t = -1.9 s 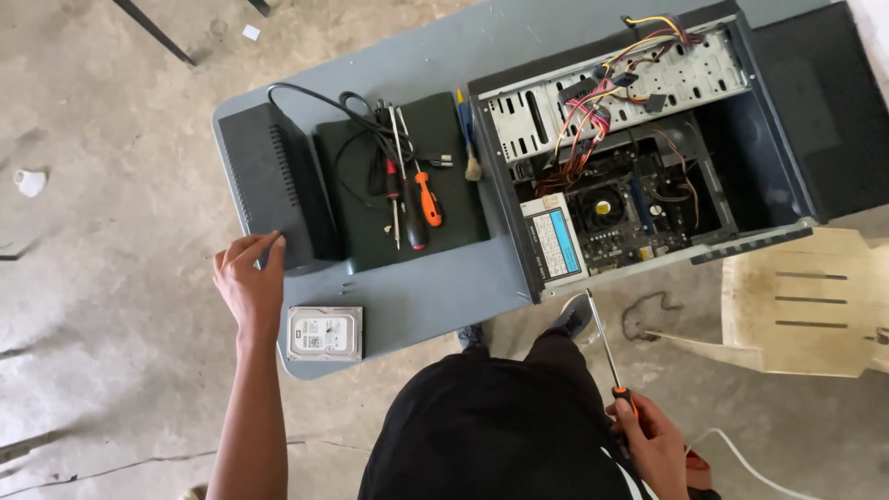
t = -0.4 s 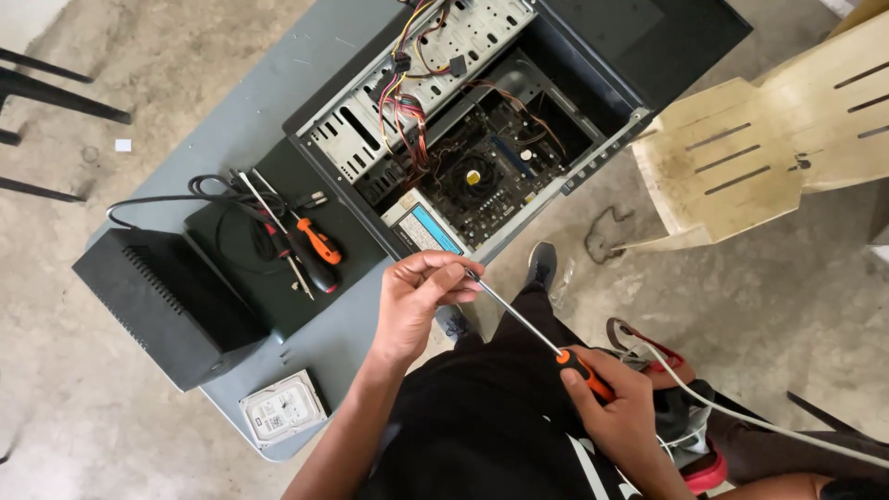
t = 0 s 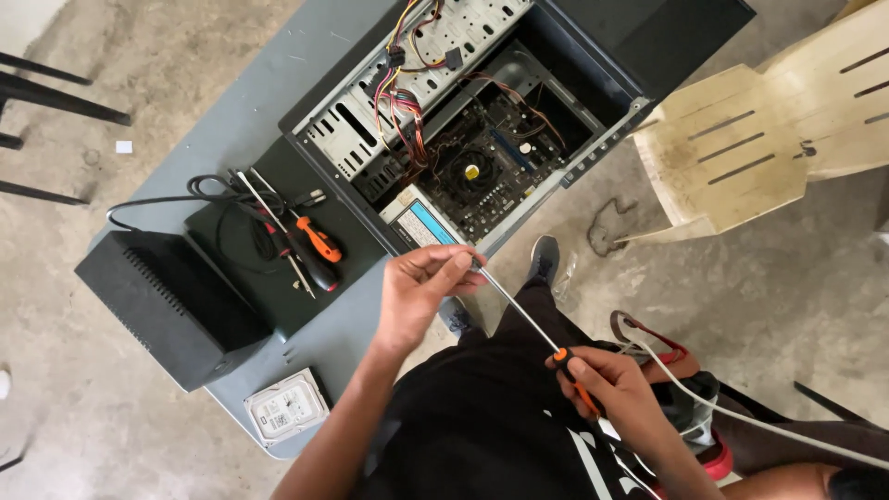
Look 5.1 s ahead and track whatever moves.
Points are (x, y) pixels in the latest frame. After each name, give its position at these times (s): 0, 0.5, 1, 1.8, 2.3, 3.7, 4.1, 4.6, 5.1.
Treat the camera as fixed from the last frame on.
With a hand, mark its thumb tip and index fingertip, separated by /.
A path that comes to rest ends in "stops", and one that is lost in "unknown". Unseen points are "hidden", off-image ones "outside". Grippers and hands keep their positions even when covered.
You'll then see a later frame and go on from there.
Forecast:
long screwdriver with orange and black handle: (550, 343) (542, 328) (526, 335) (507, 331) stops
left hand: (467, 260)/(477, 253) (475, 253)/(489, 246) (439, 203)/(407, 175) (434, 205)/(405, 197) (438, 205)/(410, 203) (436, 206)/(406, 207) (432, 206)/(406, 205) (429, 203)/(426, 200) (428, 206)/(423, 204)
right hand: (569, 361)/(545, 367) (560, 350)/(545, 345) (540, 356)/(546, 341) (518, 350)/(525, 337) (517, 350)/(525, 337) (518, 360)/(528, 346) (512, 358)/(523, 350) (524, 347)/(519, 357) (510, 360)/(521, 349)

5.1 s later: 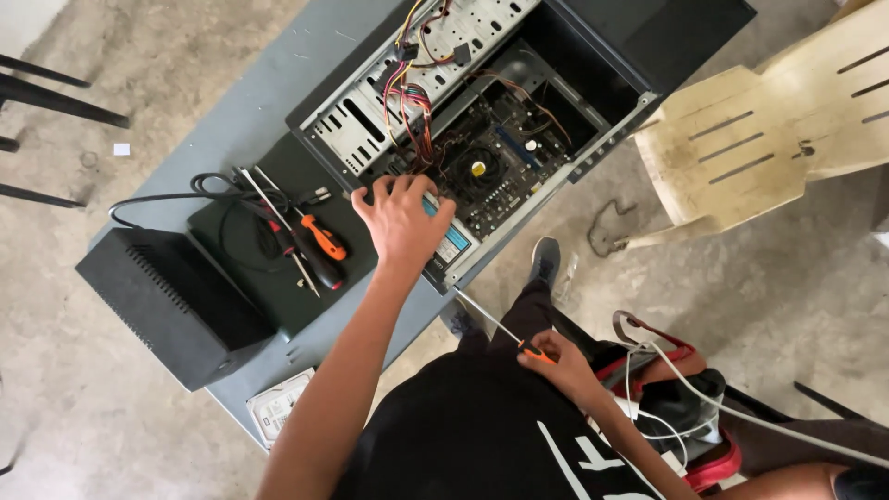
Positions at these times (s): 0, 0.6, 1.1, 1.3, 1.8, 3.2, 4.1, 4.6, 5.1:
left hand: (437, 202)/(432, 200) (440, 196)/(433, 191) (443, 199)/(434, 194) (444, 201)/(434, 195) (442, 195)/(431, 189) (288, 365)/(289, 363) (247, 393)/(248, 392) (266, 388)/(274, 372) (290, 369)/(285, 372)
right hand: (517, 358)/(527, 348) (530, 335)/(524, 346) (525, 342)/(528, 345) (530, 339)/(532, 341) (531, 351)/(539, 358) (525, 346)/(526, 352) (525, 341)/(526, 350) stops

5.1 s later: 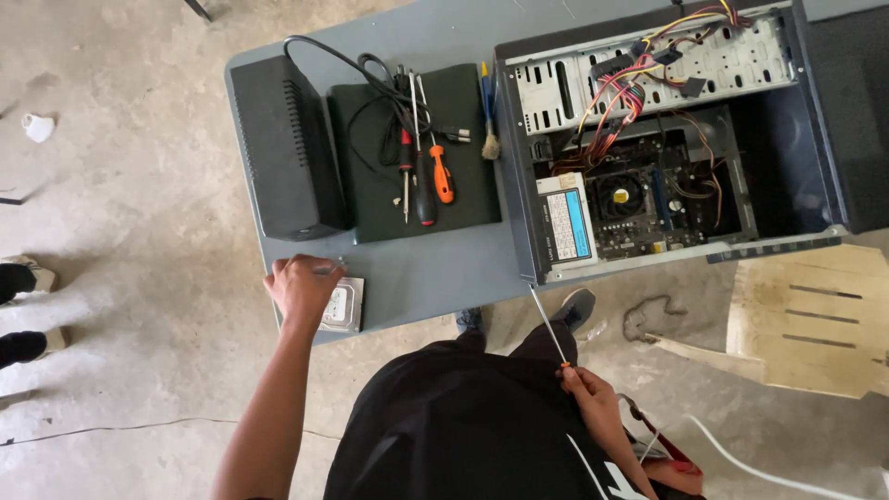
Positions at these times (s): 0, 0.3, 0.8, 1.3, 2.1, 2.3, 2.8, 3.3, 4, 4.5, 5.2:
long screwdriver with orange and black handle: (561, 353) (561, 354) (561, 353) (567, 373) (606, 373) (600, 369) (594, 375) (600, 379) (590, 369) (583, 370) (582, 373)
left hand: (342, 268)/(334, 268) (343, 262)/(339, 266) (337, 256)/(339, 257) (432, 278)/(438, 281) (538, 290)/(539, 294) (536, 285)/(535, 291) (540, 278)/(536, 278) (560, 307)/(555, 295) (586, 202)/(586, 165) (588, 204)/(585, 165) (596, 204)/(585, 166)
right hand: (567, 369)/(560, 388) (567, 369)/(554, 378) (567, 369)/(557, 382) (572, 394)/(574, 384) (618, 399)/(616, 386) (610, 398)/(616, 382) (599, 400)/(609, 383) (599, 400)/(599, 387) (590, 394)/(597, 384) (590, 396)/(595, 388) (578, 400)/(595, 392)

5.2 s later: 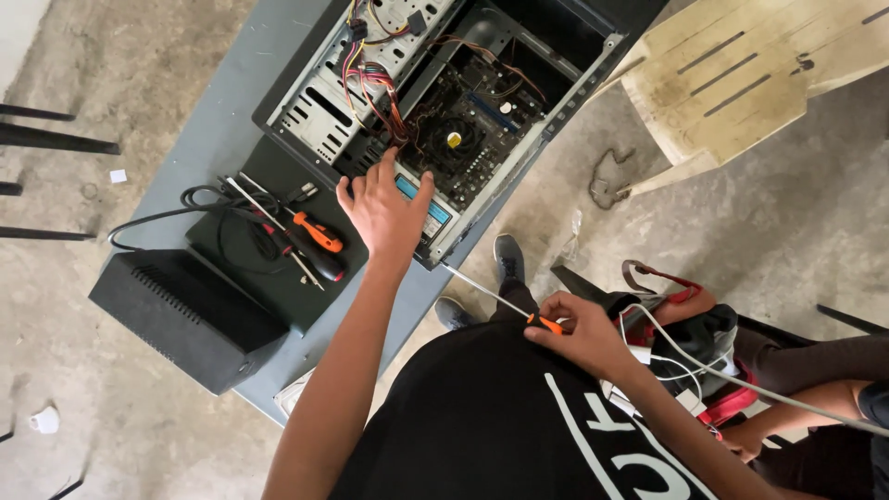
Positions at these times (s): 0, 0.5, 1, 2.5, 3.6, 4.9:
long screwdriver with orange and black handle: (520, 311) (519, 310) (514, 314) (499, 329) (475, 334) hidden
small metal screw: hidden hidden hidden hidden (411, 279) (362, 298)
left hand: (426, 175)/(394, 153) (425, 176)/(393, 154) (425, 176)/(394, 157) (418, 184)/(391, 149) (373, 289)/(374, 267) (344, 315)/(328, 304)
right hand: (529, 335)/(541, 317) (530, 335)/(545, 314) (523, 337)/(535, 326) (522, 321)/(523, 351) (511, 328)/(507, 338) outside/(882, 7)

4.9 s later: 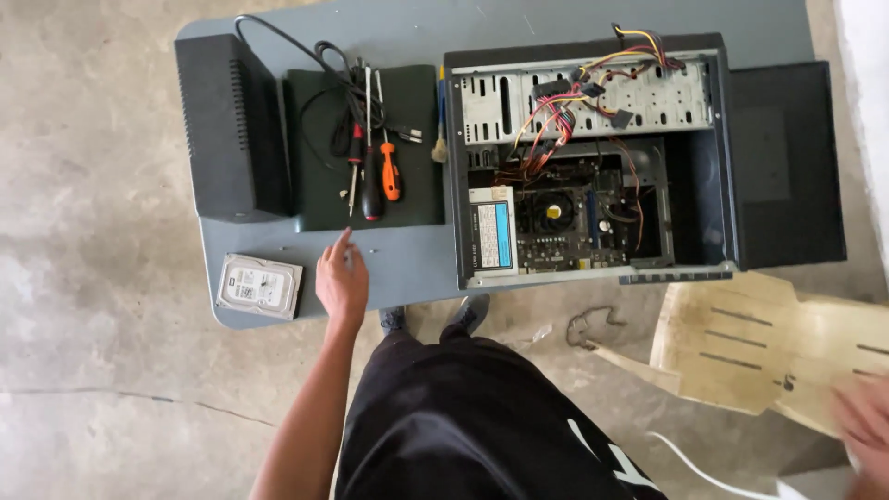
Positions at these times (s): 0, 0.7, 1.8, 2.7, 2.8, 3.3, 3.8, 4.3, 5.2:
long screwdriver with orange and black handle: hidden (637, 178) (343, 242) (351, 245) stops
bundle of multicolored power supply cables: (558, 117) (558, 117) (572, 108) (571, 173) (572, 171) (576, 191) (581, 188) (558, 145) (444, 157)
left hand: (354, 252)/(351, 233) (516, 226)/(481, 183) (367, 274)/(341, 247) (401, 237)/(381, 217) (436, 218)/(429, 189) (564, 185)/(577, 127) (562, 219)/(556, 214) (572, 178)/(556, 181) (433, 141)/(443, 155)
right hand: (888, 392)/outside (616, 207)/(608, 227) (555, 143)/(585, 102) (581, 189)/(596, 143) (572, 183)/(589, 146) (567, 199)/(603, 139) (642, 195)/(648, 171) (584, 190)/(565, 157) (578, 171)/(580, 167)

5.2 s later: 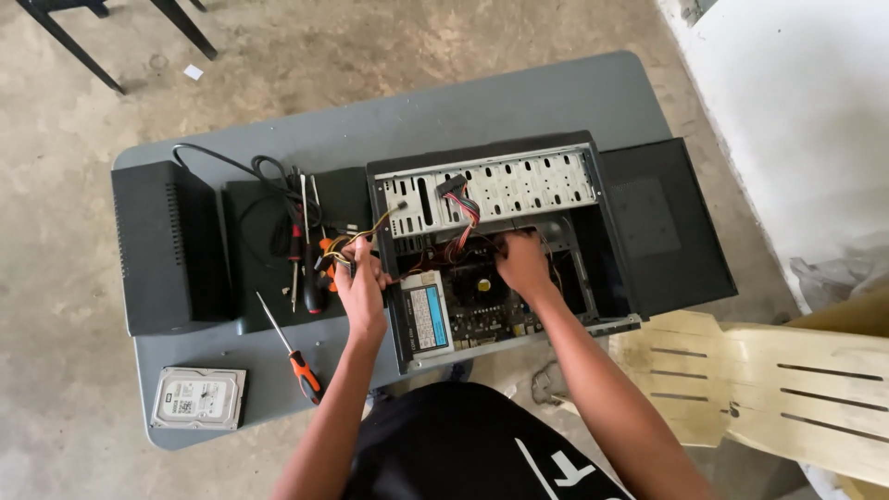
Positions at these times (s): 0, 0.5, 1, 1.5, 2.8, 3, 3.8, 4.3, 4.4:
bundle of multicolored power supply cables: (372, 253) (376, 243) (403, 232) (416, 219) (379, 235) (370, 229) (422, 238) (411, 227) (405, 220)
left hand: (359, 242)/(371, 252) (377, 247)/(380, 255) (416, 255)/(408, 241) (426, 257)/(427, 258) (372, 217)/(377, 213) (359, 212)/(370, 205) (472, 273)/(445, 221) (448, 230)/(453, 241) (427, 216)/(435, 222)
right hand: (495, 250)/(498, 245) (484, 240)/(485, 236) (472, 238)/(474, 232) (429, 235)/(442, 218) (513, 255)/(508, 247) (544, 279)/(540, 281) (457, 220)/(449, 210) (487, 243)/(481, 232) (507, 246)/(499, 239)

